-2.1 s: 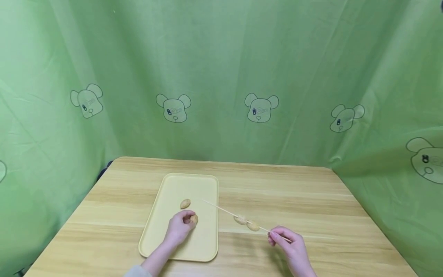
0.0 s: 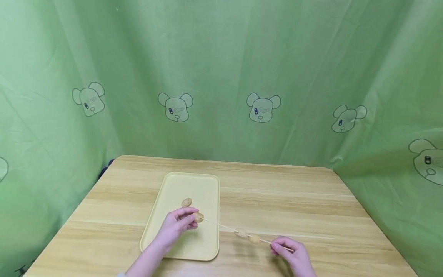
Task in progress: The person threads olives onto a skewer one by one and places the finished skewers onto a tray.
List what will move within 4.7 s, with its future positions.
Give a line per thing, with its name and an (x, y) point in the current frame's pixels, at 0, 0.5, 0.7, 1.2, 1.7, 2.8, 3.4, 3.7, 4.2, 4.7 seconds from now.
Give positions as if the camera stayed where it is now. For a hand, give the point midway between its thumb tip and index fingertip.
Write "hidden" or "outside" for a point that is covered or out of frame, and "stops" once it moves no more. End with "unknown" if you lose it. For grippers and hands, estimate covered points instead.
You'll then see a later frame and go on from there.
wooden skewer with olives: (248, 235) (248, 236) (247, 234) (247, 233) (244, 232) (239, 231) (235, 230) (234, 230) (230, 230) (230, 230)
tan olive: (199, 217) (199, 217) (199, 215) (199, 214) (202, 216) (203, 218) (204, 220) (205, 220) (209, 222) (211, 223)
left hand: (208, 213) (208, 212) (208, 211) (208, 211) (212, 214) (213, 217) (214, 218) (214, 218) (217, 220) (220, 222)
right hand: (282, 244) (282, 244) (281, 242) (280, 241) (278, 239) (272, 238) (269, 237) (268, 236) (263, 236) (264, 237)

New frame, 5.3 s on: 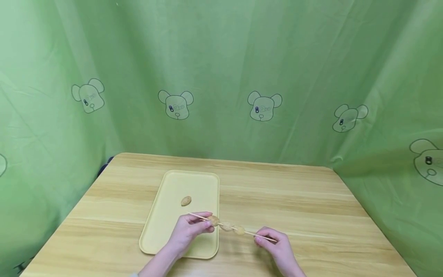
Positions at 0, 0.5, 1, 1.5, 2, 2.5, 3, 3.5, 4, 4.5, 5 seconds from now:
wooden skewer with olives: (233, 228) (239, 223) (249, 219) (252, 221) (252, 222) (252, 223) (252, 222) (250, 227) stops
tan olive: (214, 220) (222, 214) (232, 210) (235, 212) (234, 214) (235, 214) (234, 214) (232, 219) (235, 222) stops
tan olive: (186, 201) (186, 201) (186, 201) (186, 201) (187, 200) (186, 199) (195, 205) (202, 212) (206, 216) stops
left hand: (222, 219) (215, 208) (197, 192) (197, 193) (199, 197) (199, 196) (207, 202) (215, 211) (216, 212) (215, 214) (217, 217)
right hand: (265, 236) (273, 232) (282, 230) (285, 233) (285, 234) (286, 234) (285, 234) (285, 235) (288, 238) stops

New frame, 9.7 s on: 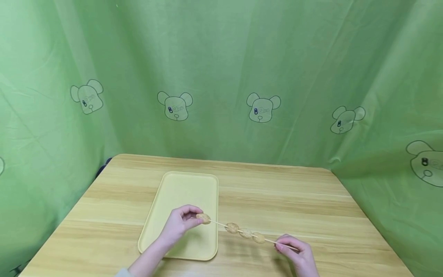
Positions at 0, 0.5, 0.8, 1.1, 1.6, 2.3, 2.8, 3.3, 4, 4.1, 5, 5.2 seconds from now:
wooden skewer with olives: (248, 234) (246, 232) (245, 232) (244, 232) (241, 232) (239, 233) (232, 231) (216, 227) (199, 227) (197, 225) (200, 204) (199, 203)
tan olive: (232, 228) (229, 227) (227, 227) (226, 227) (224, 227) (223, 228) (216, 225) (203, 221) (189, 213) (187, 211) (196, 190) (197, 191)
tan olive: (204, 219) (206, 220) (206, 221) (208, 222) (208, 223) (209, 223) (202, 219) (192, 212) (182, 201) (180, 199) (194, 182) (195, 182)
left hand: (214, 215) (215, 218) (216, 219) (216, 219) (217, 220) (218, 221) (212, 216) (201, 208) (191, 198) (189, 197) (158, 217) (155, 225)
right hand: (286, 243) (283, 240) (282, 240) (281, 239) (279, 239) (277, 241) (270, 238) (255, 241) (227, 254) (224, 252) (216, 223) (214, 220)

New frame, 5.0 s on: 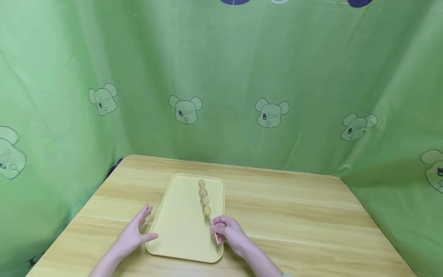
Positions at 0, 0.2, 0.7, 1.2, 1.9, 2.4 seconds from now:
wooden skewer with olives: (206, 205) (206, 205) (202, 208) (197, 209) (193, 211) (192, 212)
tan olive: (204, 192) (204, 193) (202, 196) (198, 197) (196, 198) (193, 198)
tan olive: (201, 184) (203, 184) (201, 189) (199, 189) (197, 189) (194, 189)
left hand: (166, 217) (163, 225) (166, 233) stops
right hand: (222, 225) (220, 222) (214, 222) (204, 226) (199, 230) (197, 231)

